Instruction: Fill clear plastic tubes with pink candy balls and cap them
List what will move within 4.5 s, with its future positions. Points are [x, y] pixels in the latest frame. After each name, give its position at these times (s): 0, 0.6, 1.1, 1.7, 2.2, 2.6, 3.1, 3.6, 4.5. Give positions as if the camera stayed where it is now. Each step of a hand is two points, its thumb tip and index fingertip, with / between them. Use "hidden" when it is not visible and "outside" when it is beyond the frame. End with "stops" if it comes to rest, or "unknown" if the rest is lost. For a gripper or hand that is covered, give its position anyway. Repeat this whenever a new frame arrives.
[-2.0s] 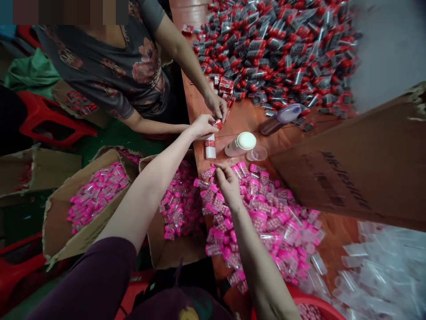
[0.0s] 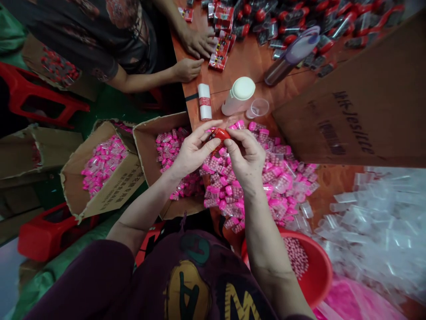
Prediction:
red-capped candy tube with printed sleeve: [219, 134] [214, 137] [213, 133] [214, 129] [210, 120] [207, 121] [214, 121] [214, 120] [217, 124]
left hand: [222, 139]/[222, 124] [220, 138]/[215, 130] [217, 133]/[211, 128] [210, 120]/[213, 119] [209, 113]/[207, 112] [205, 113]/[204, 113] [217, 122]/[209, 113] [214, 116]/[210, 113] [217, 136]/[216, 115]
right hand: [225, 140]/[222, 131] [220, 139]/[217, 132] [218, 135]/[216, 129] [218, 132]/[220, 115] [223, 124]/[224, 106] [214, 130]/[210, 113] [219, 128]/[217, 110] [213, 124]/[215, 116] [222, 118]/[221, 114]

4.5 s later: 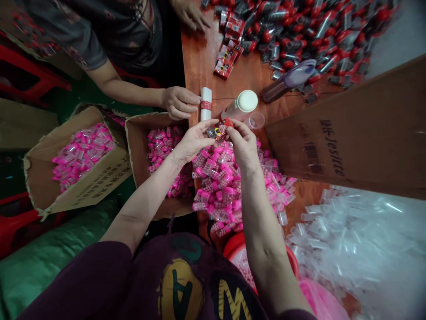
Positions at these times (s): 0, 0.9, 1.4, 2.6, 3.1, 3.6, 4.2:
red-capped candy tube with printed sleeve: [220, 130] [247, 203] [252, 229] [247, 221] [240, 182] [230, 156] [223, 151]
left hand: [218, 142]/[219, 121] [237, 200]/[241, 183] [251, 243]/[245, 215] [251, 223]/[245, 219] [239, 190]/[234, 186] [234, 161]/[230, 158] [228, 157]/[223, 152]
right hand: [226, 125]/[224, 120] [252, 220]/[254, 194] [264, 235]/[264, 211] [256, 225]/[260, 206] [241, 186]/[239, 179] [236, 158]/[232, 154] [234, 146]/[227, 151]

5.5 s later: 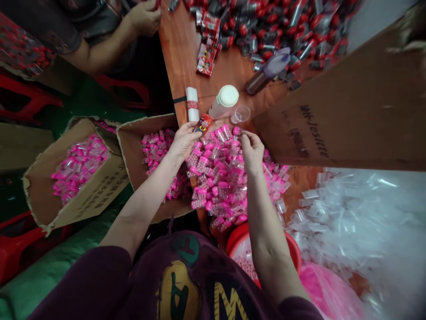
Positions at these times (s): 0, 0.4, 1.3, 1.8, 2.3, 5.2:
red-capped candy tube with printed sleeve: [203, 124] [182, 94] [187, 71] [188, 63] [187, 66] [171, 33]
left hand: [202, 132]/[196, 122] [182, 100]/[177, 92] [186, 78]/[183, 72] [187, 70]/[186, 63] [182, 78]/[187, 68] [175, 51]/[171, 26]
right hand: [242, 133]/[239, 132] [269, 88]/[263, 86] [234, 99]/[235, 89] stops

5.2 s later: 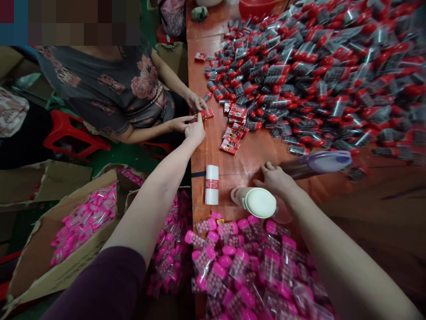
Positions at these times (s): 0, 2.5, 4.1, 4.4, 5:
red printed label sleeve: hidden [228, 110] [219, 114] [213, 131] [222, 148]
left hand: [198, 130]/[197, 113] [205, 160]/[210, 157] [204, 162]/[210, 158] [193, 130]/[203, 137] [224, 149]/[219, 150]
right hand: [255, 179]/[261, 170] [229, 113]/[230, 117] [210, 118]/[215, 114] [222, 135]/[217, 116] [237, 148]/[234, 141]

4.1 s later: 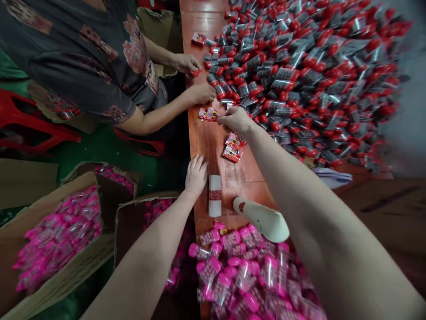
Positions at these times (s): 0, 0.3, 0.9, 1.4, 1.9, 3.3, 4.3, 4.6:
red printed label sleeve: [225, 119] [228, 148] [232, 164] [212, 159] [211, 158] [197, 152] [208, 157] [210, 158]
red-capped tube of dark candy: hidden hidden hidden hidden [257, 132] [212, 166] [217, 171] [215, 173]
left hand: [203, 169]/[209, 164] [198, 140]/[207, 146] [234, 165]/[229, 166] [213, 160]/[211, 166] [214, 160]/[210, 167] [197, 147]/[198, 150] [210, 151]/[211, 157] [211, 153]/[211, 158]
right hand: [214, 122]/[220, 119] [237, 155]/[235, 133] [248, 165]/[246, 156] [264, 146]/[257, 144] [262, 129]/[259, 130] [211, 162]/[212, 162] [217, 172]/[221, 171] [216, 174]/[220, 174]

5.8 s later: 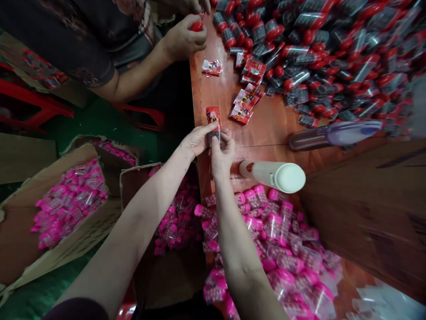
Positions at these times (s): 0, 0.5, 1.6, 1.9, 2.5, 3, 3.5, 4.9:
red printed label sleeve: [213, 117] [211, 117] [205, 126] [205, 125] [201, 126] [207, 124] [218, 116] [236, 56]
red-capped tube of dark candy: [214, 132] [214, 133] [208, 137] [208, 136] [206, 135] [211, 132] [219, 124] [234, 69]
left hand: [220, 118]/[221, 123] [216, 120]/[219, 123] [214, 132]/[213, 136] [213, 127]/[212, 135] [207, 119]/[209, 130] [217, 124]/[215, 131] [227, 121]/[222, 127] [211, 127]/[212, 118]
right hand: [214, 136]/[219, 134] [213, 134]/[222, 134] [207, 138]/[217, 139] [208, 144]/[215, 139] [206, 144]/[217, 141] [210, 140]/[220, 135] [217, 130]/[225, 126] [234, 69]/[238, 70]

